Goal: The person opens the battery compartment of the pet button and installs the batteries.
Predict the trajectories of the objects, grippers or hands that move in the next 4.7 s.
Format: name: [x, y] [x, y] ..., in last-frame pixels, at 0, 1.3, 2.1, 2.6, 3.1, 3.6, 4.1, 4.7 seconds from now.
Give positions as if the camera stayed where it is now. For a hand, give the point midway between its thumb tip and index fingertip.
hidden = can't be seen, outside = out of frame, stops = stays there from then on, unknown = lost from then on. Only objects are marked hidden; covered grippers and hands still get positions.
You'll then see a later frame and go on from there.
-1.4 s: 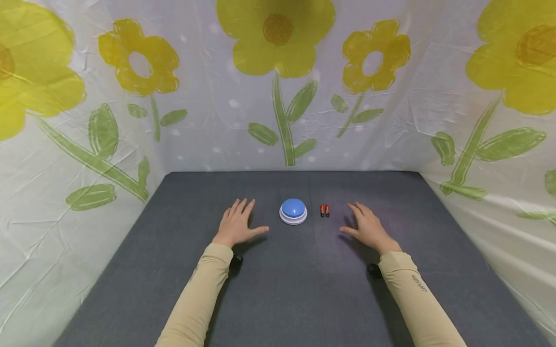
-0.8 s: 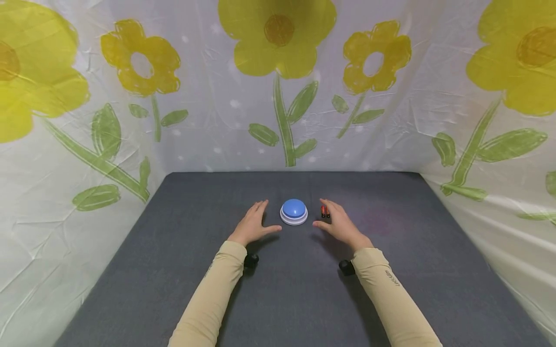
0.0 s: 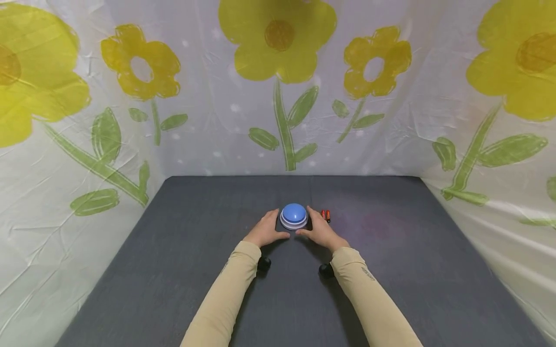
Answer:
blue and white pet button: [294, 216] [294, 217] [289, 212] [290, 220] [292, 220] [294, 221] [293, 226] [292, 230]
right hand: [297, 218] [297, 218] [295, 212] [296, 216] [297, 209] [297, 210] [294, 225] [294, 229]

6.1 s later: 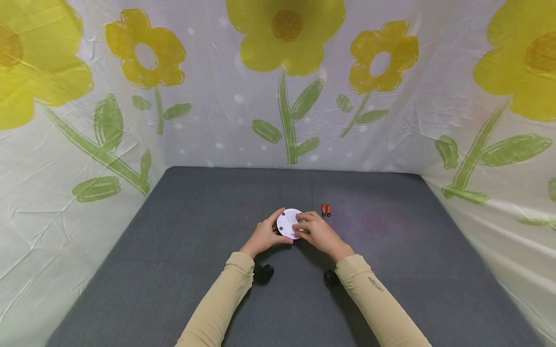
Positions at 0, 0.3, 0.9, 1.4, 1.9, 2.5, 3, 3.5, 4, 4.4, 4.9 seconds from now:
white battery cover: [291, 229] [291, 230] [291, 227] [291, 227] [291, 227] [291, 227] [293, 228] [321, 221] [357, 220] [369, 226] [370, 225]
right hand: [289, 231] [289, 231] [293, 234] [291, 231] [289, 229] [289, 229] [290, 233] [317, 224] [352, 222] [364, 227] [365, 229]

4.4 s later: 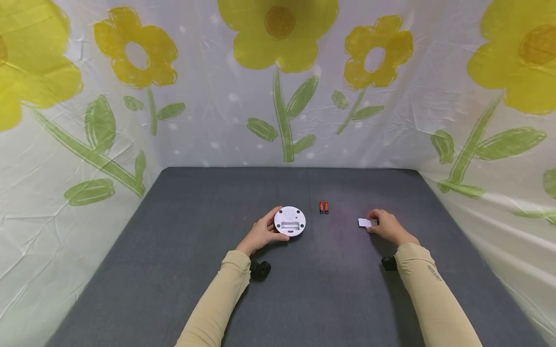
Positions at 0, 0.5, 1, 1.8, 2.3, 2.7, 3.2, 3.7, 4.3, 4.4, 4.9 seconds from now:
red and black battery: [327, 207] [327, 207] [327, 207] [327, 207] [327, 207] [326, 207] [328, 207] [330, 205] [318, 207] [314, 208] [298, 221]
right hand: [362, 224] [363, 226] [348, 209] [321, 209] [321, 210] [322, 211] [324, 209] [328, 206] [316, 207] [313, 208] [297, 219]

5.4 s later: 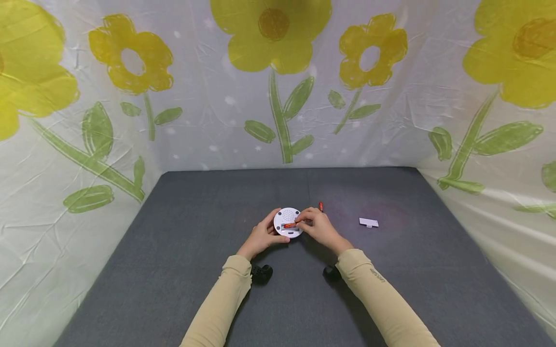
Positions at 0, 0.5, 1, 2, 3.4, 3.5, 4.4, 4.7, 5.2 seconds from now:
right hand: [291, 223] [291, 225] [294, 220] [294, 221] [309, 207] [312, 206] [315, 208] stops

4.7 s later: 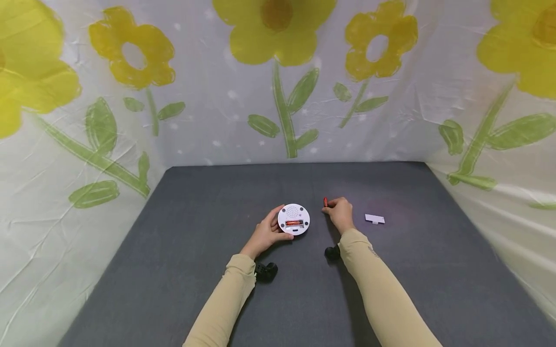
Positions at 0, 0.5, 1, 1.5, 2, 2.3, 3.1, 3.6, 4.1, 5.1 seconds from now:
red and black battery: [326, 203] [326, 203] [323, 205] [309, 207] [301, 217] [299, 217] [290, 224] stops
right hand: [320, 207] [321, 205] [321, 205] [307, 208] [298, 211] [294, 211] [284, 225] [282, 226] [288, 214] [289, 216]

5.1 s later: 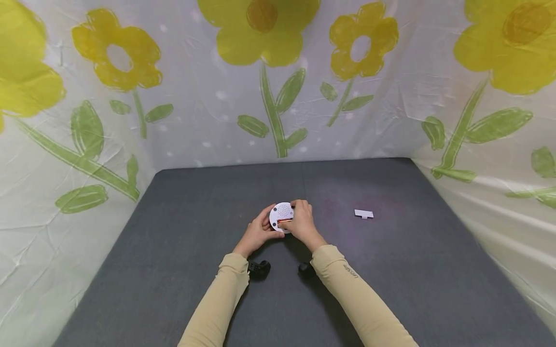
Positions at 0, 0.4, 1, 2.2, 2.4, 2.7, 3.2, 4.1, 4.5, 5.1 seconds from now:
white battery cover: [364, 213] [364, 213] [364, 213] [354, 214] [341, 210] [318, 211] [291, 219] [283, 224] stops
right hand: [280, 214] [291, 210] [345, 209] [350, 216] [338, 213] [315, 213] [288, 221] [281, 225] stops

